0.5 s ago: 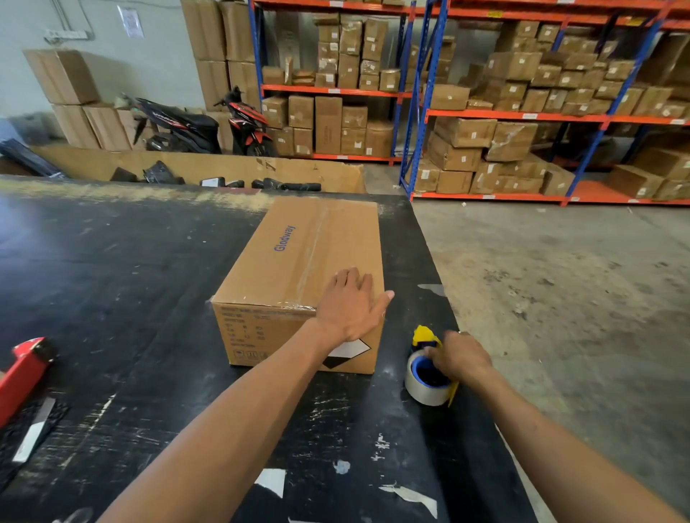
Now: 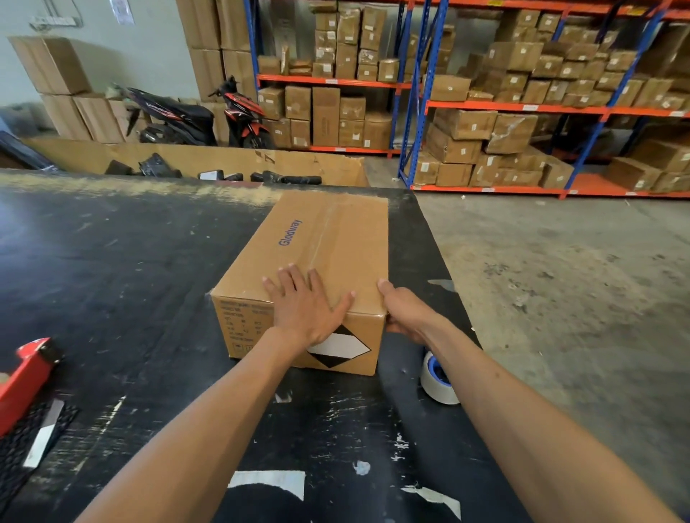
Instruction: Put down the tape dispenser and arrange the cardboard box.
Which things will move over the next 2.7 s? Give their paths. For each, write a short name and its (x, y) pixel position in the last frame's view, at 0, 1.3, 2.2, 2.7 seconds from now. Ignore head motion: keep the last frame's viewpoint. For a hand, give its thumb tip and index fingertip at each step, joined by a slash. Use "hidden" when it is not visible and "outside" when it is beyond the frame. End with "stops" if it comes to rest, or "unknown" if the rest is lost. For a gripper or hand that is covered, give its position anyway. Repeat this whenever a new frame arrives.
left hand: (350, 291)/(309, 271) (279, 300)/(245, 265) (253, 301)/(232, 253) (261, 287)/(243, 251)
right hand: (379, 279)/(370, 298) (343, 274)/(351, 255) (359, 296)/(385, 264) (361, 293)/(385, 266)

